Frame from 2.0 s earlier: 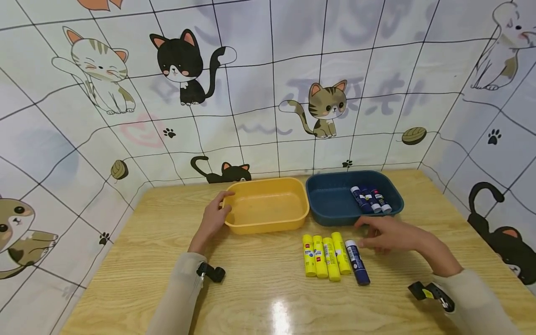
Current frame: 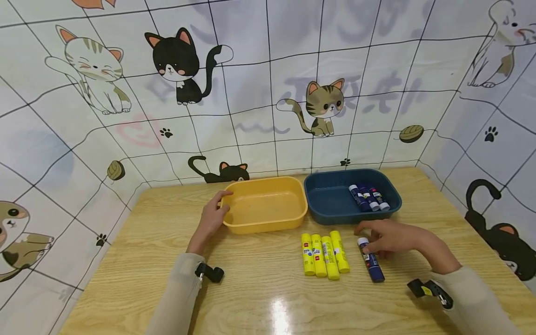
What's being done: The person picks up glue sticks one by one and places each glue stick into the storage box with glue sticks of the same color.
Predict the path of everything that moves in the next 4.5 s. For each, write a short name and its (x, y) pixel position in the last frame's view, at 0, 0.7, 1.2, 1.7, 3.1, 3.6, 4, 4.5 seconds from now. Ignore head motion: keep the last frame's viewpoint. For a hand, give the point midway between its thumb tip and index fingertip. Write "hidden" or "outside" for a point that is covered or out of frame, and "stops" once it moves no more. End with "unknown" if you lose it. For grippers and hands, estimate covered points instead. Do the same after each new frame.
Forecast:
blue glue stick with white end: (371, 260) (377, 260) (379, 258) (378, 251) (372, 229) (370, 211) (366, 203) (354, 195)
right hand: (362, 245) (368, 250) (369, 249) (368, 243) (363, 218) (362, 200) (358, 194) (346, 186)

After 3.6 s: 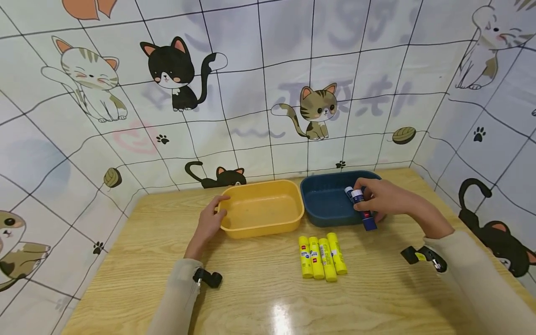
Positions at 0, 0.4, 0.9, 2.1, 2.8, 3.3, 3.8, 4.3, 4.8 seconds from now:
blue glue stick with white end: (364, 211) (360, 204) (348, 196) stops
right hand: (357, 201) (352, 195) (341, 188) (341, 189) (342, 192) (341, 193) (343, 189) (343, 197) (335, 224)

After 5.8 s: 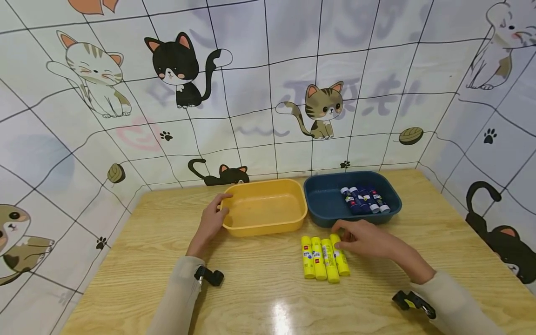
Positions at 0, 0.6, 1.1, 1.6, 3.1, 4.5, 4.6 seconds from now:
yellow glue stick: (340, 255) (343, 255) (353, 253) (357, 254) (357, 245) (349, 218) (349, 214)
right hand: (336, 243) (338, 244) (347, 241) (349, 246) (348, 238) (341, 210) (341, 205)

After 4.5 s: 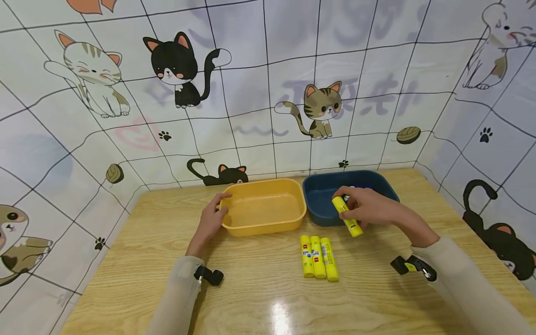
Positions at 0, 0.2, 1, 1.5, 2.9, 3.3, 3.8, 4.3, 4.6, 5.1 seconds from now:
yellow glue stick: (348, 217) (348, 213) (343, 193) (342, 189) (294, 188) (284, 199) (286, 205) (288, 209) stops
right hand: (340, 209) (340, 204) (337, 185) (337, 182) (289, 182) (279, 191) (283, 200) stops

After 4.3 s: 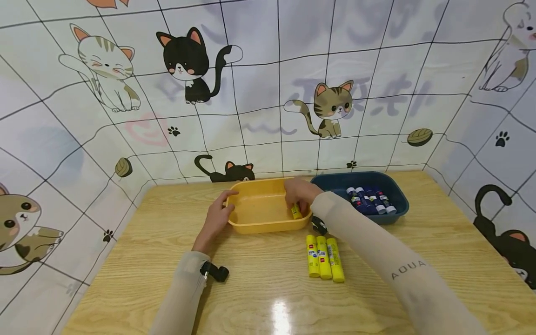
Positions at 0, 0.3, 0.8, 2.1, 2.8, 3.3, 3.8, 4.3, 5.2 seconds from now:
right hand: (292, 203) (293, 202) (292, 199) (317, 215) (331, 235) (331, 241) (329, 248) (331, 248) (335, 250)

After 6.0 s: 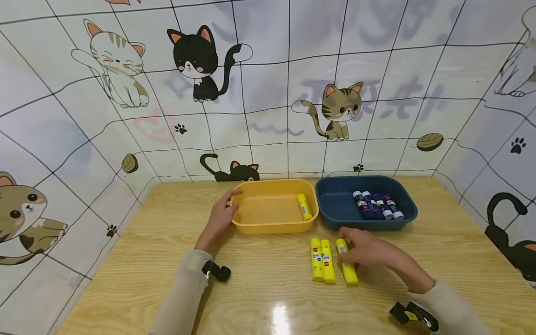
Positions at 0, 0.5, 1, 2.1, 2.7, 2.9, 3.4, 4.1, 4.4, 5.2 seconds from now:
yellow glue stick: (347, 262) (349, 257) (354, 250) (364, 236) (359, 228) (355, 221) (338, 209) (323, 197) (317, 192) (301, 190)
right hand: (341, 254) (343, 249) (347, 242) (359, 227) (353, 217) (349, 212) (332, 199) (317, 187) (313, 184) (298, 184)

